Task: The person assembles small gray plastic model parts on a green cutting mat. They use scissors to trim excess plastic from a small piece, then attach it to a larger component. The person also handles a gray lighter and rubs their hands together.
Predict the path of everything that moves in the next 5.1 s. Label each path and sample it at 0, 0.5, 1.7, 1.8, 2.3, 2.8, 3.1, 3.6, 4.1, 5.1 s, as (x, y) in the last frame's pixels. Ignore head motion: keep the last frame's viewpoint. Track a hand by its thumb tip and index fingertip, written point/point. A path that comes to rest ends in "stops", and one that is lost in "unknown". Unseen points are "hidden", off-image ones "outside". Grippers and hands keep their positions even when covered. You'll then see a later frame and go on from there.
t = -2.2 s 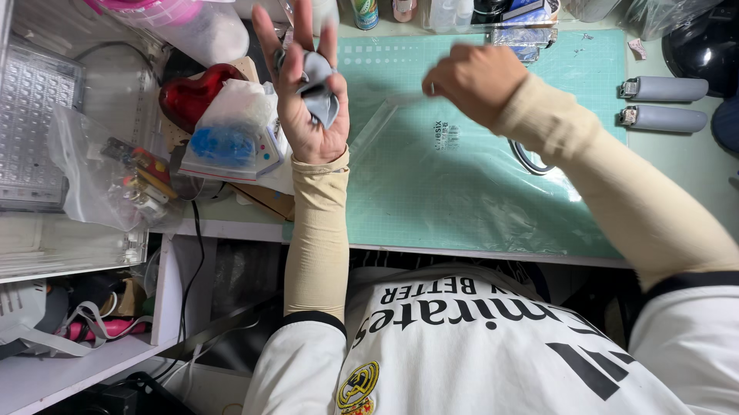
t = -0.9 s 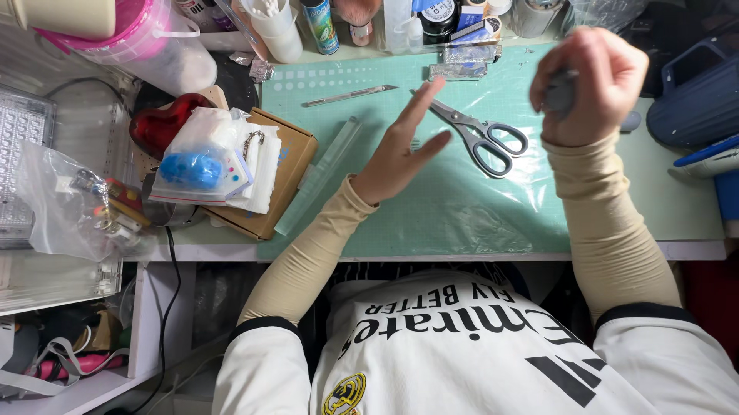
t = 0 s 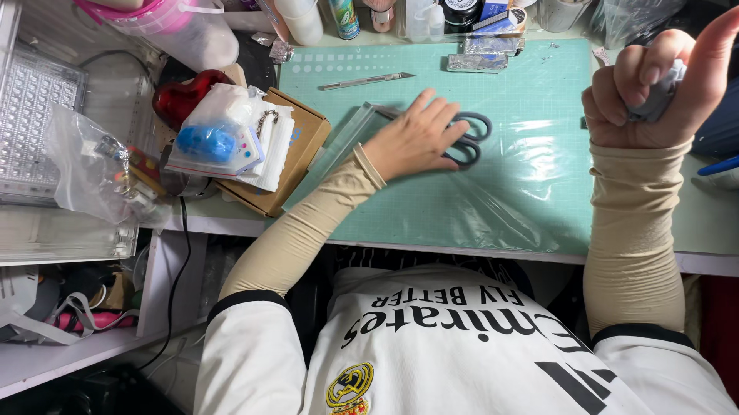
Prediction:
gray clay lump: (655, 95) (607, 52) (686, 114) (677, 116) (672, 118) (663, 122) (664, 121) hidden hidden hidden
gray-handled scissors: (445, 133) (385, 67) (377, 75) stops
left hand: (453, 171)/(459, 124) (405, 97)/(407, 37) (536, 172)/(538, 117) (539, 117)/(575, 71) (550, 103)/(564, 92) (553, 71)/(560, 68) (584, 53)/(571, 53) (478, 77)/(485, 75) (425, 180)/(411, 138) (431, 181)/(408, 133)
right hand: outside/(652, 97) (691, 23)/(623, 54) (723, 74)/(719, 77) (714, 75)/(708, 78) (713, 77)/(704, 73) (702, 79)/(689, 78) (700, 78)/(687, 70) (575, 110)/(553, 143) (422, 164)/(435, 93) (458, 159)/(468, 87)

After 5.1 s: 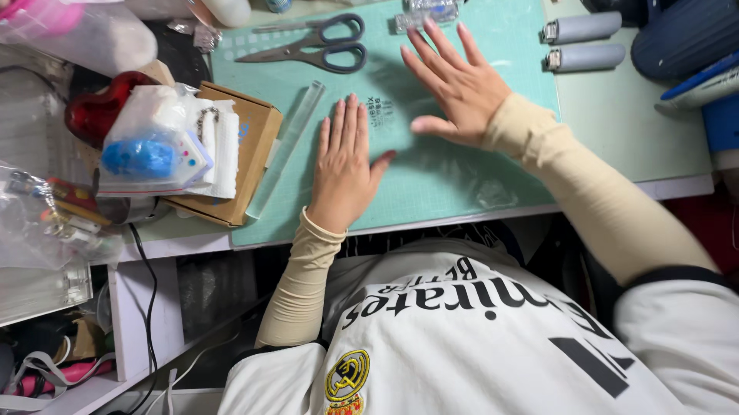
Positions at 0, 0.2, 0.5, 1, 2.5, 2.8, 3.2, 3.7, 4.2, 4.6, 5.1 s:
right hand: (415, 129)/(412, 46) (458, 223)/(424, 143) (430, 141)/(424, 49) (443, 137)/(438, 50) (400, 247)/(395, 136) (371, 189)/(365, 93) (401, 276)/(386, 171) (375, 219)/(383, 113) (398, 188)/(399, 110) (385, 137)/(422, 44) (369, 94)/(388, 2)

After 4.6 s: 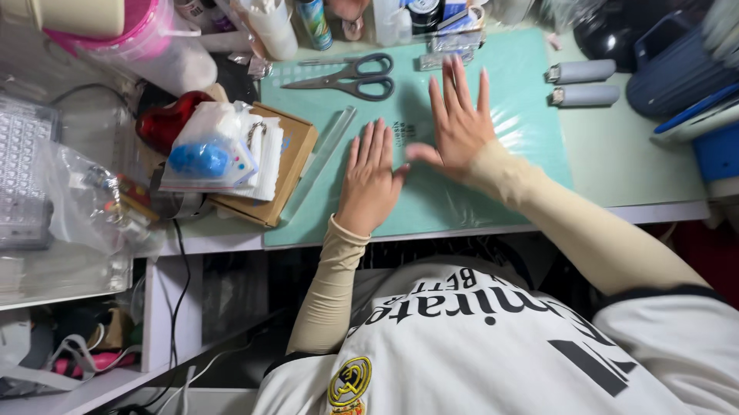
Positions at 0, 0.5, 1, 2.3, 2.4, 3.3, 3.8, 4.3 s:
left hand: (405, 170)/(385, 130) (408, 171)/(386, 132) (408, 169)/(386, 129) (502, 166)/(490, 121) (494, 115)/(483, 73) (490, 87)/(481, 46) (489, 110)/(483, 63) (504, 180)/(491, 126)
right hand: (404, 154)/(437, 79) (392, 117)/(411, 46) (420, 226)/(426, 143) (403, 163)/(415, 104) (402, 141)/(408, 80) (405, 112)/(413, 49) (413, 160)/(405, 109) (433, 181)/(442, 129)

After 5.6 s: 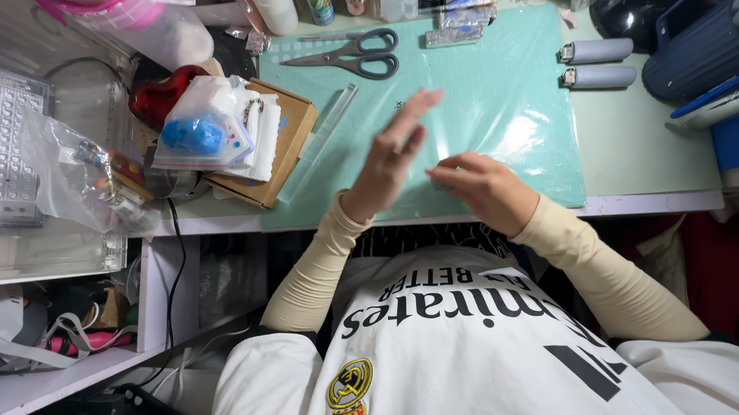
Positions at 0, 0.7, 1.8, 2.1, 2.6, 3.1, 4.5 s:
gray clay lump: (442, 182) (455, 131) hidden hidden hidden hidden (451, 99)
left hand: (420, 136)/(436, 99) (460, 152)/(442, 93) (519, 120)/(506, 65) (514, 102)/(504, 38) (517, 153)/(511, 78) (510, 176)/(508, 95) (485, 225)/(510, 192)
right hand: (456, 188)/(438, 169) (472, 153)/(470, 99) (428, 103)/(431, 45) (460, 91)/(451, 37) (497, 106)/(457, 66) (497, 111)/(456, 80) (430, 122)/(434, 93)

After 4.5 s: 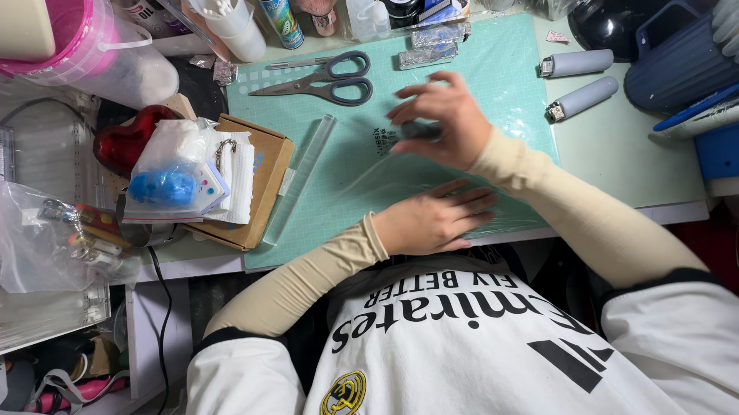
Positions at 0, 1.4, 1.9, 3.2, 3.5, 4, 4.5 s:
gray clay lump: (420, 130) hidden (504, 135) (448, 155) (435, 181) (456, 201) (453, 178)
left hand: (468, 249)/(491, 213) (468, 273)/(494, 222) (482, 249)/(494, 213) (432, 174)/(436, 107) (427, 209)/(419, 131) (446, 242)/(441, 184) (449, 213)/(445, 153)
right hand: (402, 152)/(403, 124) (445, 197)/(429, 118) (486, 149)/(485, 121) (506, 184)/(503, 137) (459, 231)/(471, 221) (465, 223)/(463, 220) (461, 202)/(460, 202)

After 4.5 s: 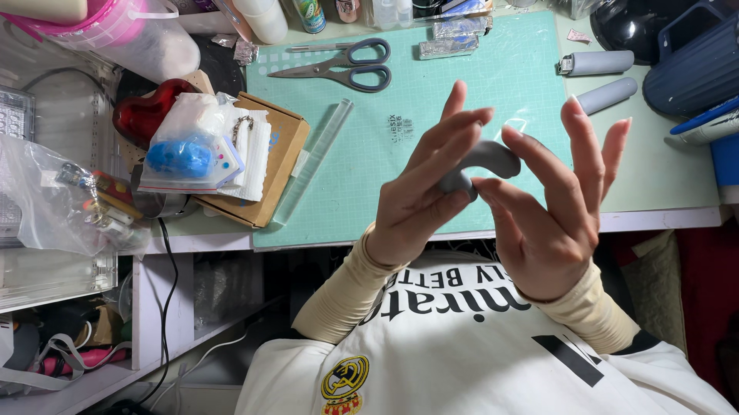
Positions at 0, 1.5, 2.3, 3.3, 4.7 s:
gray clay lump: (478, 163) (457, 153) (478, 165) (424, 137) (406, 153)
left hand: (470, 198)/(473, 136) (456, 147)/(450, 94) (527, 206)/(476, 95) (394, 117)/(437, 104) (391, 101)/(416, 128)
right hand: (480, 190)/(479, 189) (531, 113)/(485, 76) (564, 143)/(521, 62) (550, 120)/(531, 120) (477, 143)/(468, 114)

